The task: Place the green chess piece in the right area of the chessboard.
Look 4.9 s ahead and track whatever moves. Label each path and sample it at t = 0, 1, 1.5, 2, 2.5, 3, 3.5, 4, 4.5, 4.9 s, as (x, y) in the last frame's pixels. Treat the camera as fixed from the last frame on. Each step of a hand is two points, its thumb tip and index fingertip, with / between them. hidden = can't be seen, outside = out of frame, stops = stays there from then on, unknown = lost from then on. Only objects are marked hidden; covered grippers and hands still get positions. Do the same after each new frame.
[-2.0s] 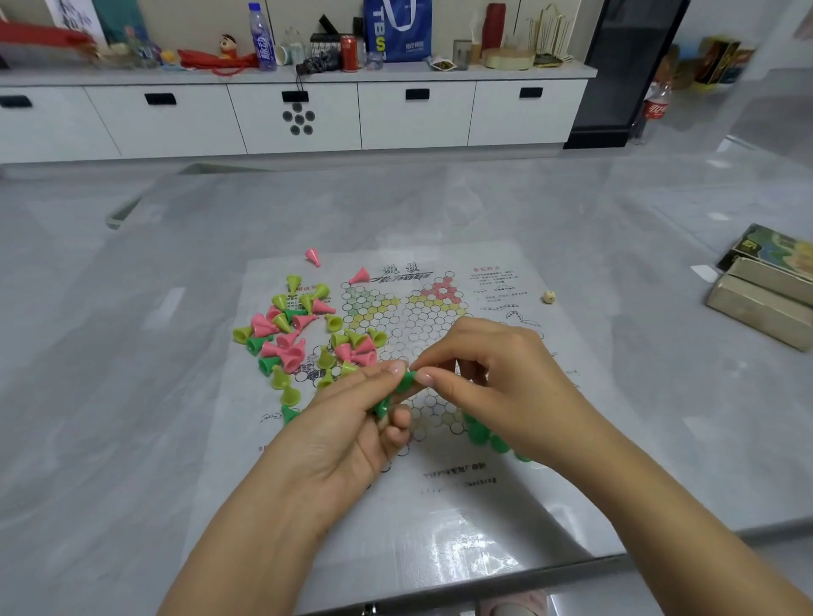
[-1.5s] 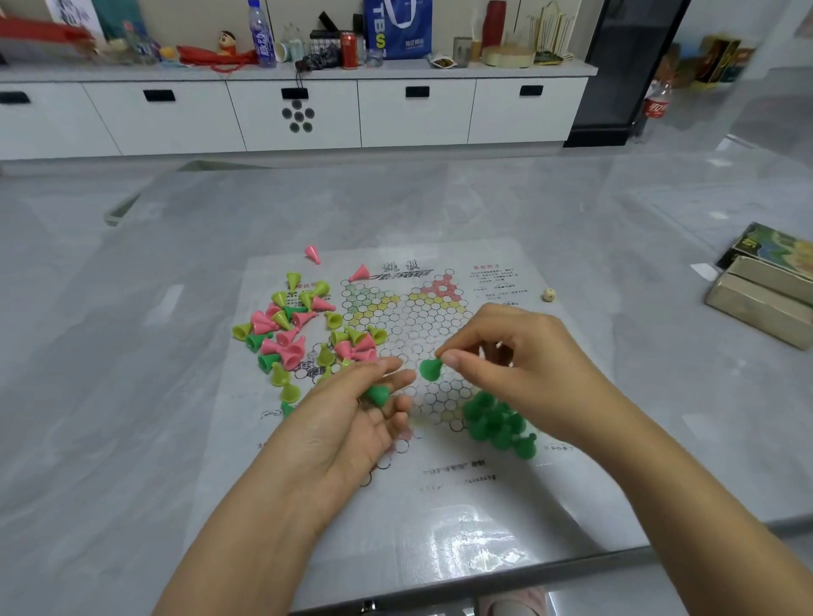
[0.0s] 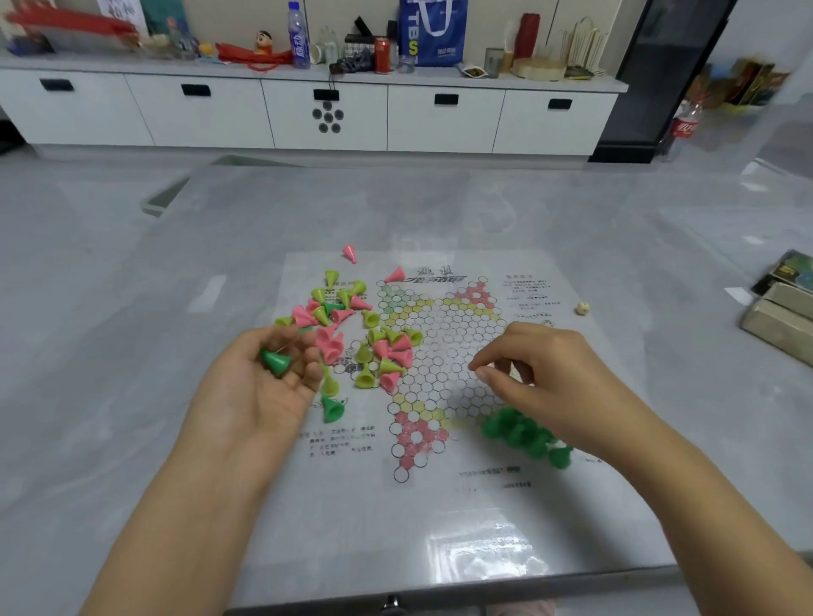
dark green cone piece: (276, 363) (278, 392) (279, 407) (236, 382) (234, 404) (247, 403) (316, 407) (364, 419) (375, 424) (389, 424)
dark green cone piece: (332, 409) (330, 409) (276, 342) (197, 383) (197, 386) (221, 385) (297, 389) (358, 362) (374, 358) (387, 362)
dark green cone piece: hidden (306, 315) (298, 316) (252, 359) (213, 395) (262, 391) (311, 387) (361, 383) (374, 388) (389, 390)
dark green cone piece: (295, 335) (295, 335) (295, 335) (295, 335) (295, 335) (287, 328) (572, 298) (541, 365) (530, 374) (530, 374)
left hand: (293, 327)/(300, 329) (350, 398)/(340, 363) (290, 332)/(292, 334) (215, 353)/(216, 335) (224, 359)/(228, 345) (236, 369)/(242, 349) (312, 371)/(331, 351) (360, 338)/(381, 349) (378, 337)/(400, 344) (387, 343)/(428, 344)
right hand: (474, 366)/(461, 369) (314, 302)/(297, 306) (307, 306)/(288, 304) (296, 336)/(286, 314) (315, 330)/(307, 335) (274, 319)/(266, 306) (584, 285)/(580, 282) (545, 359)/(538, 358) (531, 370)/(526, 366) (545, 359)/(534, 345)

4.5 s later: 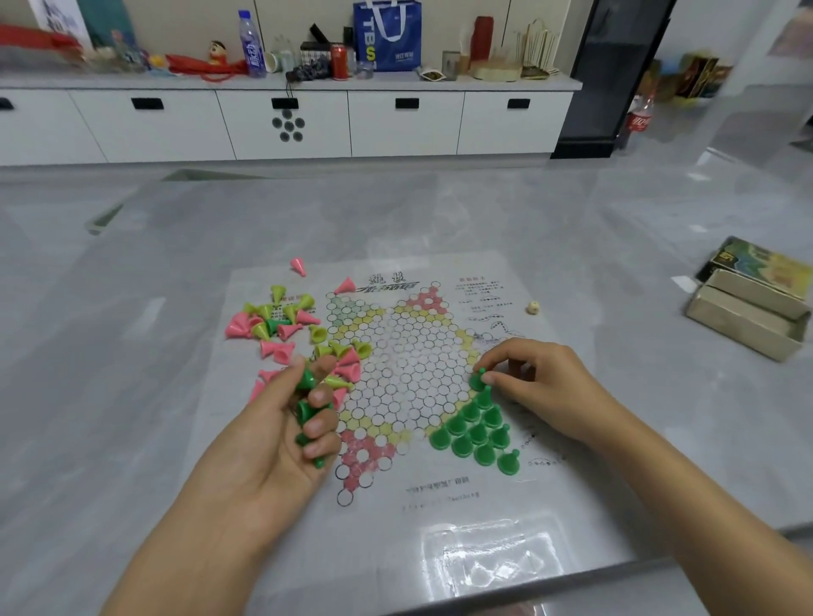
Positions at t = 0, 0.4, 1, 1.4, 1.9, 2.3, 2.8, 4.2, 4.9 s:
dark green cone piece: (310, 448) (325, 448) (342, 447) (353, 447) (334, 444) (326, 445) (313, 443) (204, 428) (205, 405)
dark green cone piece: (305, 380) (320, 382) (383, 400) (424, 348) (463, 390) (464, 392) (465, 392) hidden hidden
dark green cone piece: (306, 411) (323, 412) (352, 419) (351, 405) (350, 387) (355, 385) (341, 383) (197, 369) (178, 387)
dark green cone piece: (274, 324) (274, 324) (274, 324) (274, 324) (274, 324) (274, 324) (274, 324) (274, 324) (231, 291)
left hand: (312, 356)/(335, 362) (321, 362)/(366, 359) (406, 402)/(413, 393) (369, 406)/(385, 369) (362, 378)/(371, 380) (356, 370)/(370, 381) (343, 368)/(353, 373) (214, 360)/(221, 343) (184, 346)/(199, 341)
right hand: (479, 375)/(473, 372) (492, 363)/(479, 351) (382, 386)/(368, 383) (430, 332)/(419, 336) (460, 370)/(455, 377) (463, 373)/(458, 378) (479, 335)/(466, 351) (299, 311)/(291, 311) (223, 297)/(216, 289)

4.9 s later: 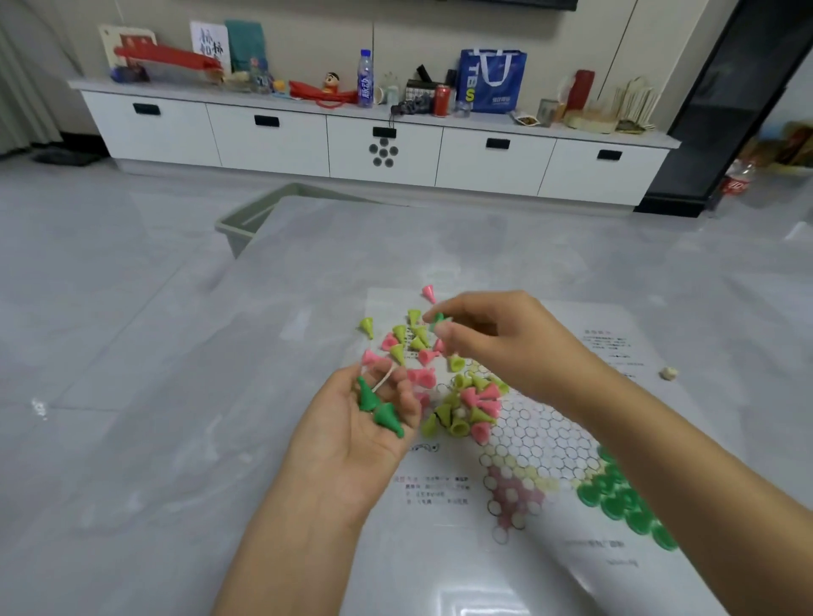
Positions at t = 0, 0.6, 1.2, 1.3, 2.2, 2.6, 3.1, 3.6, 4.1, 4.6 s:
dark green cone piece: (389, 418) (442, 437) (494, 457) (482, 448) (485, 452) (492, 458) (492, 460) (494, 462) (509, 474) (543, 517)
dark green cone piece: (367, 396) (431, 415) (492, 433) (474, 430) (469, 433) (477, 437) (476, 435) (477, 435) (499, 427) (559, 456)
dark green cone piece: (440, 320) (544, 411) (608, 405) (606, 425) (604, 460) (606, 462) (606, 462) (610, 462) (614, 466) hidden
left hand: (372, 359)/(393, 358) (519, 407)/(536, 420) (507, 404)/(523, 394) (487, 402)/(500, 385) (484, 419)/(503, 393) (497, 423)/(512, 392) (491, 423)/(512, 395) (491, 421)/(513, 397) (515, 424)/(541, 404) (561, 473)/(585, 480)
right hand: (430, 324)/(416, 313) (557, 404)/(539, 403) (608, 394)/(602, 397) (601, 409)/(597, 412) (602, 436)/(581, 429) (593, 440)/(590, 436) (589, 441)/(585, 437) (592, 443)/(587, 438) (601, 413)/(579, 406) (565, 445)/(551, 442)

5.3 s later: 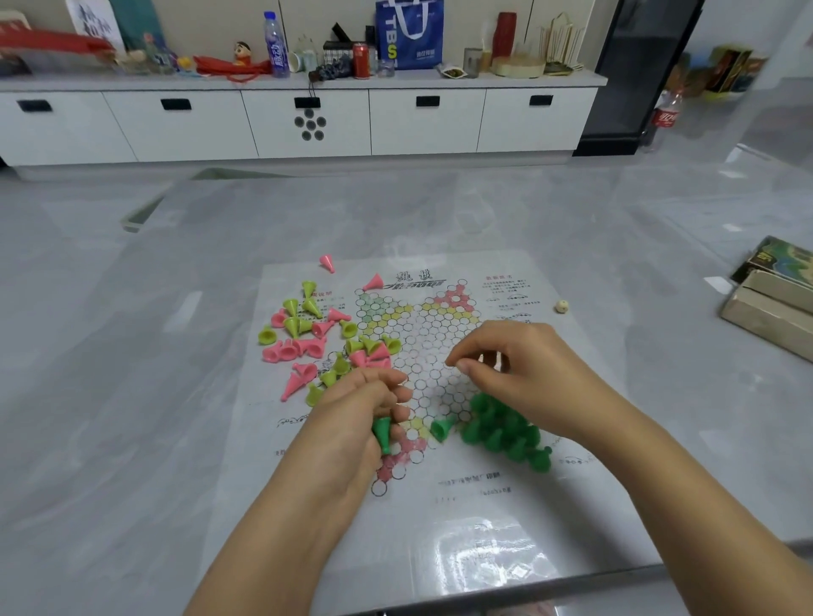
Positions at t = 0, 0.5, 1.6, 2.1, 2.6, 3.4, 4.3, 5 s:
dark green cone piece: (382, 432) (374, 433) (396, 443) (383, 416) (384, 394) (417, 377) (450, 419) (448, 425)
dark green cone piece: (441, 428) hidden (422, 381) (463, 411) (465, 414) hidden hidden hidden
bunch of light green cone pieces: (325, 384) (325, 384) (325, 384) hidden hidden hidden hidden (300, 374)
left hand: (388, 406)/(410, 379) (383, 393)/(407, 375) (408, 370)/(429, 365) (377, 420)/(400, 362) (388, 382)/(393, 352) (374, 370)/(371, 346) (312, 386)/(317, 383) (315, 366)/(326, 348)
right hand: (454, 359)/(439, 361) (424, 419)/(417, 420) (429, 362)/(425, 372) (453, 389)/(454, 391) (458, 383)/(451, 384) (420, 366)/(425, 373) (440, 392)/(443, 395) (438, 391)/(434, 390)

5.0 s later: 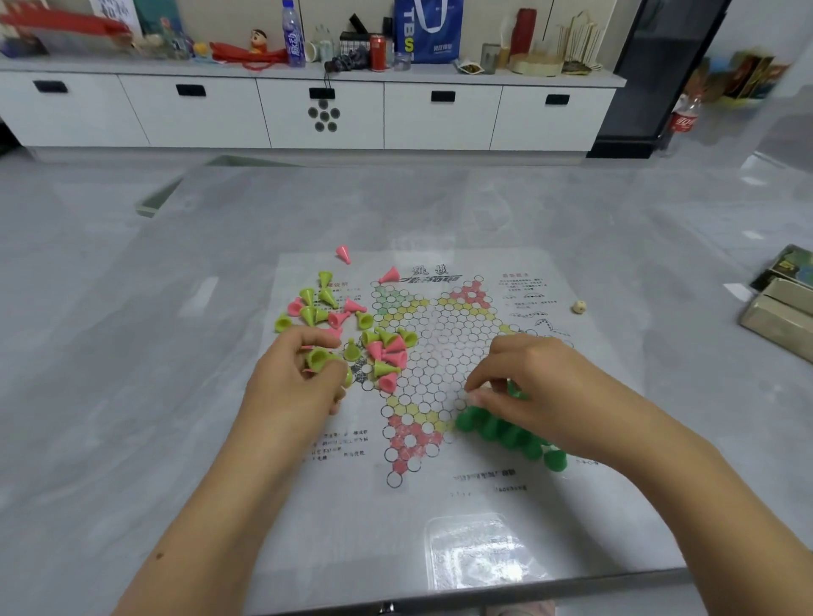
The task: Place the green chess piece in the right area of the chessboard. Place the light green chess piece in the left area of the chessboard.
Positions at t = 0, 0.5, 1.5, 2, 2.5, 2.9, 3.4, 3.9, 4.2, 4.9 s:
bunch of light green cone pieces: (323, 362) (227, 367) (258, 373) (192, 377) (198, 379) (212, 387) (263, 417) (167, 386) (214, 378) (210, 392)
light green cone piece: hidden hidden hidden hidden hidden hidden hidden hidden (341, 335) (367, 355)
pink cone piece: hidden hidden hidden (295, 377) (295, 377) (295, 377) (272, 376) (175, 350) hidden hidden
left hand: (334, 355)/(346, 337) (243, 331)/(254, 325) (261, 343)/(305, 328) (197, 351)/(227, 325) (221, 354)/(241, 332) (247, 353)/(258, 346) (290, 391)/(294, 380) (191, 362)/(195, 347) (242, 352)/(245, 340) (235, 357)/(251, 342)
right hand: (458, 386)/(452, 384) (389, 359)/(369, 342) (358, 342)/(364, 318) (244, 341)/(238, 334) (318, 302)/(296, 298) (369, 303)/(335, 283) (332, 368)/(356, 355) (231, 368)/(236, 341) (335, 346)/(315, 328) (338, 347)/(351, 327)

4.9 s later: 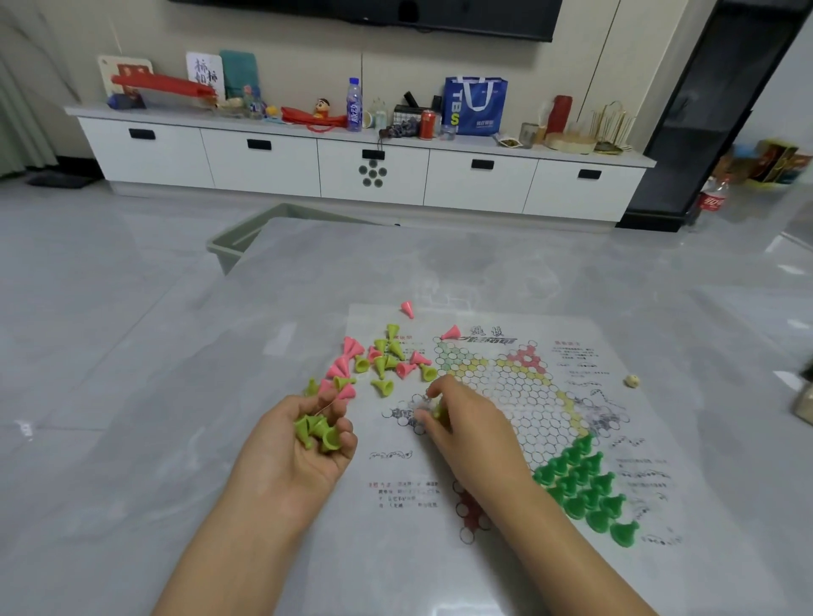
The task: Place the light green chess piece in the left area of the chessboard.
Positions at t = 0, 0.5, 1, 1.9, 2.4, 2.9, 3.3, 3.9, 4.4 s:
bunch of light green cone pieces: (316, 432) (303, 417) (314, 411) (340, 417) (325, 411) (344, 398) (343, 399) (313, 402) (315, 403)
light green cone piece: (440, 409) (445, 419) (456, 382) (413, 390) (386, 405) stops
light green cone piece: hidden hidden hidden hidden hidden hidden (369, 395) (400, 398) (404, 401)
left hand: (330, 401)/(348, 388) (319, 390)/(329, 382) (328, 385)/(340, 375) (339, 385)/(367, 380) (327, 383)/(350, 377) (342, 363)/(372, 356) (351, 372)/(375, 362) (330, 375)/(341, 369) (331, 374)/(342, 367)
right hand: (415, 399)/(424, 381) (488, 394)/(459, 378) (454, 380)/(445, 373) (410, 386)/(405, 380) (385, 399)/(384, 393) (378, 385)/(352, 370) (372, 396)/(364, 387) (400, 387)/(398, 392) (404, 392)/(405, 398)

